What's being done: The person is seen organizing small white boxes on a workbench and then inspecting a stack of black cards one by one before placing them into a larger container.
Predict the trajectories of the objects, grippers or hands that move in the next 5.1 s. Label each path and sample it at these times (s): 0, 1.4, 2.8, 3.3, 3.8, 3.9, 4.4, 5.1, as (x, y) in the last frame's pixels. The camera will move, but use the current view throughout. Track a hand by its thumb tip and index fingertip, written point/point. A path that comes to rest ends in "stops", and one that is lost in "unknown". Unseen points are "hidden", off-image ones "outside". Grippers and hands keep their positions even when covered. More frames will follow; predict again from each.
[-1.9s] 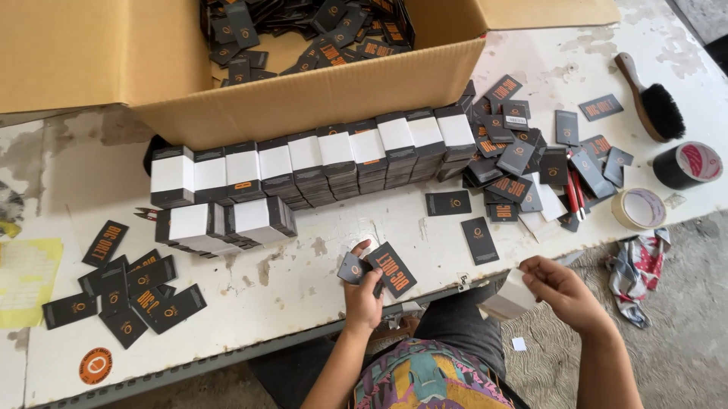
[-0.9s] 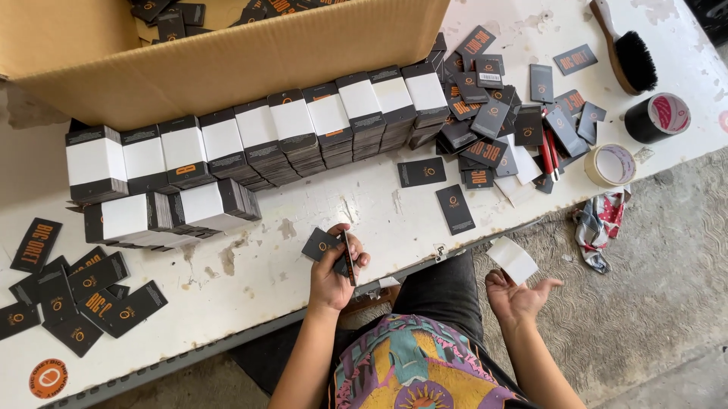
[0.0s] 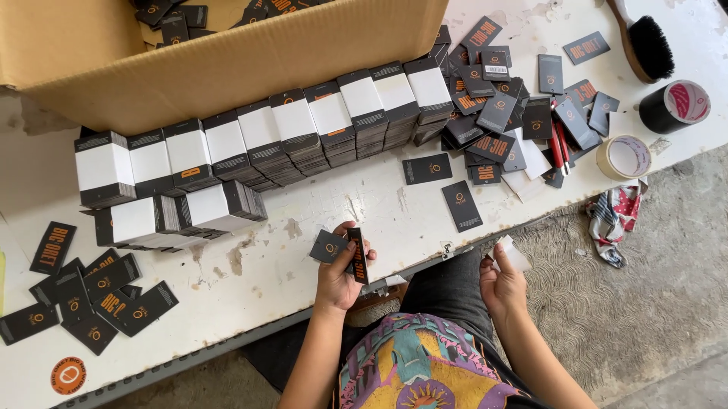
stack of black cards: (347, 251) (346, 249) (374, 267) (383, 271) (388, 268) (386, 262) (376, 255) (384, 276)
left hand: (354, 243)/(352, 223) (350, 242)/(349, 223) (361, 253)/(391, 256) (382, 276)/(404, 256) (386, 283)/(408, 262) (382, 279)/(402, 253) (374, 264)/(380, 227) (392, 282)/(399, 263)
right hand: (497, 246)/(504, 248) (495, 232)/(501, 241) (362, 299)/(378, 267) (399, 242)/(392, 225) (397, 248)/(392, 236) (419, 229)/(420, 217) (388, 265)/(388, 249) (385, 313)/(389, 273)

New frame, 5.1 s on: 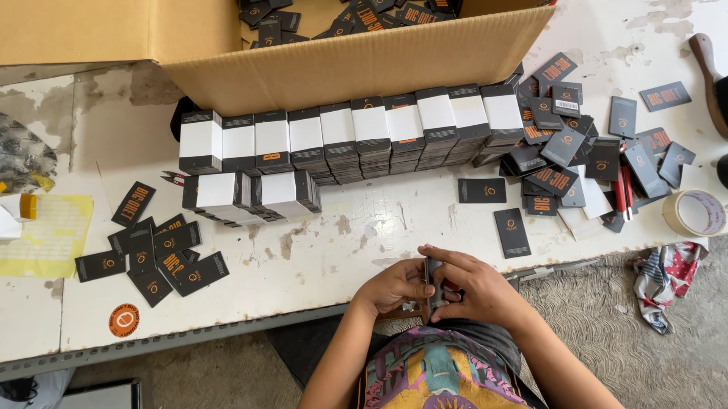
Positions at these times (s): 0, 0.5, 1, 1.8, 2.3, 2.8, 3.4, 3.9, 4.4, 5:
stack of black cards: (432, 285) (431, 289) (419, 268) (417, 259) (425, 269) (429, 281) (421, 271) (421, 266) (427, 279) (431, 279)
black card with orange logo: (512, 233) (512, 233) (514, 232) (442, 273) hidden hidden hidden hidden hidden hidden
black card with orange lettering: (552, 180) (552, 180) (552, 180) (552, 180) (552, 180) (552, 180) (547, 184) (460, 244) (452, 283) hidden
left hand: (440, 292)/(448, 275) (440, 288)/(444, 278) (425, 274)/(429, 252) (431, 274)/(432, 244) (431, 276)/(438, 255) (444, 287)/(442, 271) (428, 272)/(435, 257) (426, 268)/(431, 243) (432, 283)/(440, 270) (436, 280)/(444, 268)
right hand: (428, 321)/(438, 283) (425, 318)/(436, 290) (503, 250)/(522, 239) (432, 282)/(430, 266) (425, 314)/(430, 279) (434, 311)/(434, 283) (542, 205)/(559, 186) (482, 255)/(478, 249) (451, 264)/(449, 248) (431, 318)/(446, 291)

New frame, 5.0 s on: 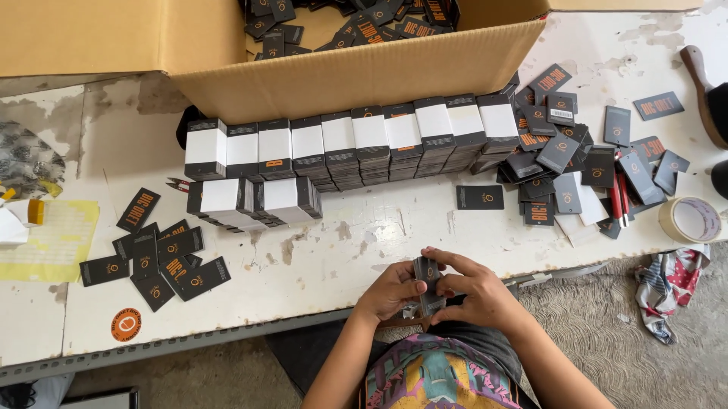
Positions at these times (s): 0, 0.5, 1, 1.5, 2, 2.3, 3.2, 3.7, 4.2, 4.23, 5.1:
stack of black cards: (429, 284) (427, 286) (428, 287) (430, 284) (428, 267) (426, 267) (432, 264) (426, 263) (423, 241) stops
left hand: (433, 284)/(442, 273) (429, 289)/(437, 277) (436, 285)/(438, 275) (424, 271)/(427, 257) (422, 271)/(419, 251) (415, 269)/(418, 262) (419, 267)/(417, 265) (414, 260)/(414, 235) (437, 242)/(437, 224) (439, 237)/(438, 223) (434, 254)/(437, 226)
right hand: (429, 323)/(444, 295) (431, 315)/(442, 299) (427, 317)/(445, 297) (418, 313)/(437, 298) (441, 269)/(440, 262) (436, 271)/(434, 262) (437, 263)/(439, 258) (436, 274)/(437, 272) (407, 269)/(433, 253) (407, 266)/(432, 248) (409, 271)/(428, 207)

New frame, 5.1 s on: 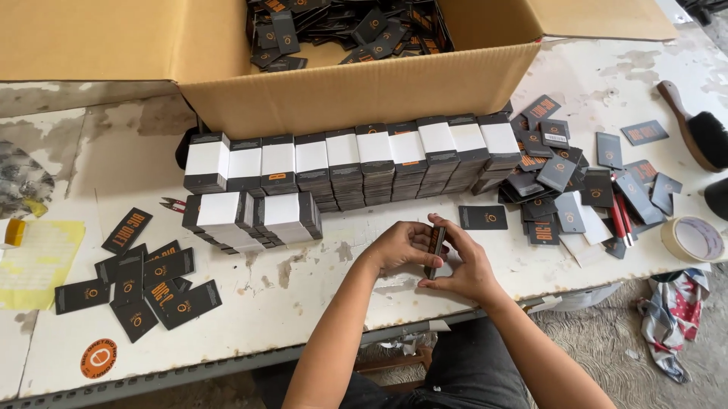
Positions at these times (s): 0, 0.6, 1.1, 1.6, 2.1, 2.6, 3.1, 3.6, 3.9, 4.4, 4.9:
stack of black cards: (435, 251) (425, 243) (416, 240) (419, 248) (421, 249) (418, 245) (418, 242) (417, 240) (415, 239) (414, 248) (422, 249)
black card with orange logo: (556, 172) (554, 171) (437, 240) hidden hidden hidden hidden hidden hidden hidden hidden
black card with orange logo: hidden hidden hidden hidden hidden hidden hidden (510, 220) (444, 239) (428, 251) hidden
left hand: (445, 269)/(446, 241) (435, 255)/(437, 234) (423, 247)/(430, 227) (426, 257)/(435, 235) (430, 265)/(438, 241) (425, 263)/(432, 235) (424, 254)/(430, 230) (422, 249)/(432, 228) (419, 249)/(426, 226) (423, 256)/(434, 233) (429, 259)/(438, 235)
right hand: (418, 289)/(436, 221) (530, 206)/(556, 173) (453, 261)/(451, 254) (404, 285)/(427, 251) (409, 292)/(424, 214) (509, 204)/(522, 187) (535, 181)/(540, 153) (511, 226)/(529, 200) (456, 239)/(461, 218) (432, 240)/(432, 224) (411, 283)/(432, 257)

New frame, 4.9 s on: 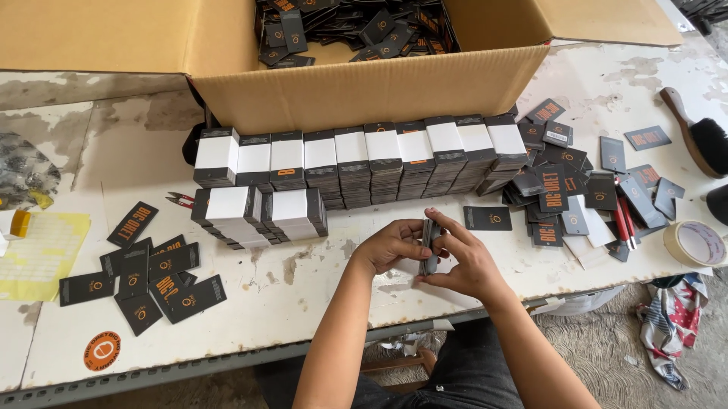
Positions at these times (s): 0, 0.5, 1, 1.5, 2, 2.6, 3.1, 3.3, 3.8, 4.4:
black card with orange lettering: (552, 189) (552, 189) (552, 189) (552, 189) (560, 200) (457, 251) (444, 250) (441, 242) hidden hidden
right hand: (417, 279)/(439, 254) (418, 277)/(439, 253) (414, 278)/(436, 260) (533, 206)/(548, 199) (565, 211)/(570, 207) (475, 256)/(470, 238) (449, 244)/(452, 224) (441, 239)/(441, 218) (426, 288)/(438, 234) (481, 234)/(483, 212)

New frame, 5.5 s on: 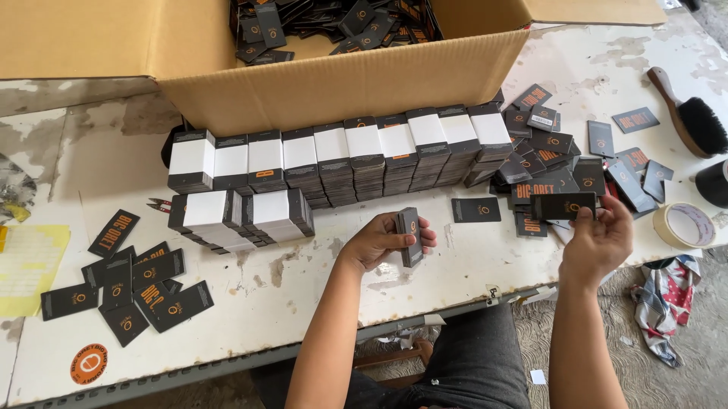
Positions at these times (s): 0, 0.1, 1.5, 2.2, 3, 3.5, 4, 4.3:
black card with orange logo: (563, 207) (506, 230) hidden hidden hidden hidden hidden hidden
right hand: (576, 211)/(592, 200) (525, 221)/(532, 212) (407, 285)/(411, 209) (430, 269)/(449, 208) (454, 232)/(455, 224) (462, 229)/(454, 220) (459, 228)/(454, 221) (445, 238)/(452, 224)

